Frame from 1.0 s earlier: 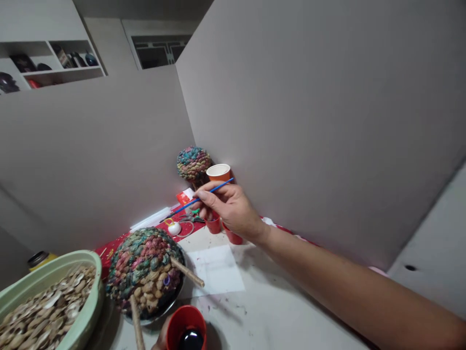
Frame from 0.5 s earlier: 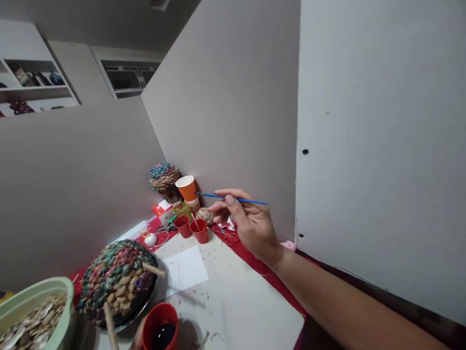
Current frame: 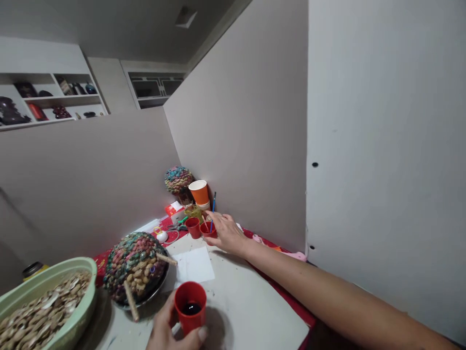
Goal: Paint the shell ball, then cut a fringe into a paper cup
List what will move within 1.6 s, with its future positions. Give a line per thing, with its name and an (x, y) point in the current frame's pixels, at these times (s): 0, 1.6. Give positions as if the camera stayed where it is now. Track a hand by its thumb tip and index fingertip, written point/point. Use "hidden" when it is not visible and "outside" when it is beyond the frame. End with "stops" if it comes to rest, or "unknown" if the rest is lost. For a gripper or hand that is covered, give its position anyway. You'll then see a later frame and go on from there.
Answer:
blue paintbrush: (213, 210) (263, 208)
red cup of dark paint: (191, 306) (220, 232)
red paint cup with wooden stirrer: (208, 231) (251, 231)
left hand: (203, 326)/(190, 291) (222, 227)/(218, 223)
right hand: (208, 236)/(205, 213) (249, 235)/(247, 206)

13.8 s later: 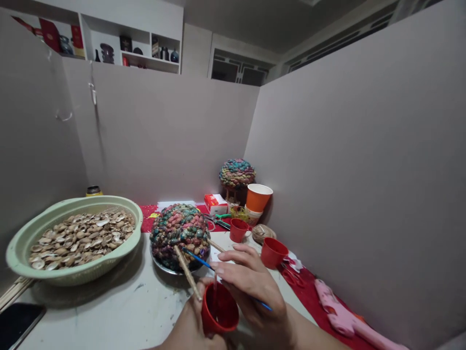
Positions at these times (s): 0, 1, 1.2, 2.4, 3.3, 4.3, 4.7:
blue paintbrush: (222, 276) (244, 269) (242, 269) (242, 291) (261, 258) (246, 251) (251, 249)
red paint cup with wooden stirrer: (220, 311) (212, 300) (211, 299) (216, 305) (208, 292) stops
left hand: (224, 337)/(228, 288) (235, 330)/(222, 284) (230, 325)/(218, 285) (229, 322)/(220, 285) (222, 313)/(212, 280) (221, 316)/(209, 280) (222, 313)/(207, 280)
right hand: (232, 279)/(218, 275) (244, 274)/(236, 269) (244, 273)/(235, 267) (240, 289)/(228, 294) (258, 249)/(260, 264) (243, 248)/(239, 249) (248, 246)/(244, 250)

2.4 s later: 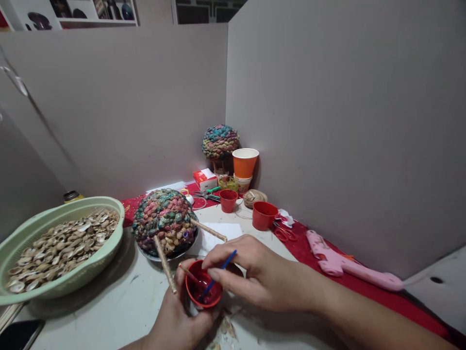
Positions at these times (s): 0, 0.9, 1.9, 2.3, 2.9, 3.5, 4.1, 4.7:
blue paintbrush: (218, 274) (232, 237) (214, 234) (222, 230) (213, 229) (222, 223) (223, 215) (232, 206)
red paint cup with wooden stirrer: (203, 286) (193, 276) (195, 277) stops
left hand: (216, 299)/(206, 266) (207, 293)/(198, 263) (208, 296)/(196, 262) (208, 293)/(195, 263) (212, 297)/(199, 263) (211, 297)/(199, 264) (211, 299)/(195, 262) (211, 296)/(192, 261)
right hand: (215, 273)/(205, 279) (227, 229)/(232, 244) (212, 231)/(205, 235) (219, 226)/(214, 233) (209, 225)/(210, 233) (218, 219)/(217, 228) (221, 207)/(220, 218) (230, 199)/(227, 211)

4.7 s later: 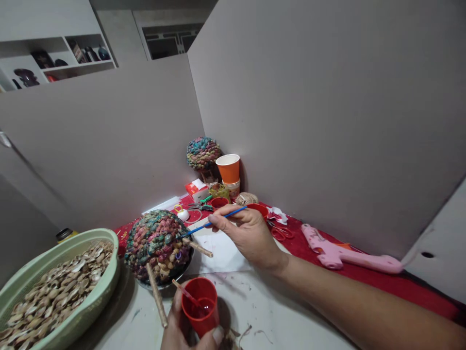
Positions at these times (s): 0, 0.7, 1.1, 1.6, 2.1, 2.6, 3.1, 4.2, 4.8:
blue paintbrush: (213, 223) (213, 222) (216, 221) (218, 221) (218, 227) (220, 230) (220, 235) (219, 233) (218, 247)
right hand: (207, 217)/(211, 227) (209, 215)/(211, 224) (212, 215)/(213, 226) (212, 219)/(209, 224) (212, 225)/(206, 227) (212, 231)/(207, 232) (213, 235)/(207, 236) (213, 234)/(208, 236) (208, 251)/(204, 252)

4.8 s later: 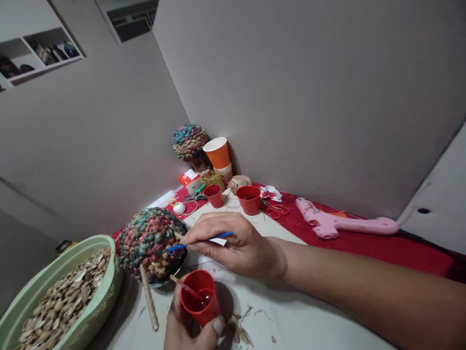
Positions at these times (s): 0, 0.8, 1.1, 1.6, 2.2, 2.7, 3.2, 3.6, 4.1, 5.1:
blue paintbrush: (198, 242) (195, 243) (191, 259) (187, 262) (231, 218) (253, 171) (247, 178) (266, 181) (308, 185) (319, 193)
red cup of dark paint: (249, 199) (249, 199) (249, 199) (249, 199) (250, 202) (250, 203) (246, 201) (267, 208) (296, 218) (304, 229)
red paint cup with wooden stirrer: (199, 297) (201, 297) (201, 297) (201, 298) (201, 299) (213, 300) (230, 269) (232, 232) (235, 202) (233, 203)
left hand: (217, 311)/(198, 280) (218, 311)/(199, 277) (218, 312)/(200, 282) (218, 313)/(200, 286) (218, 316)/(197, 282) (226, 323)/(206, 278) (247, 293)/(230, 256) (249, 242)/(233, 226) (238, 194)/(233, 191) (241, 202)/(231, 193)
right hand: (188, 249)/(185, 250) (186, 248)/(178, 250) (183, 268)/(175, 270) (179, 270)/(173, 273) (215, 225)/(207, 228) (245, 198)/(239, 175) (243, 202)/(235, 179) (265, 215)/(252, 183) (294, 224)/(289, 184) (305, 235)/(299, 194)

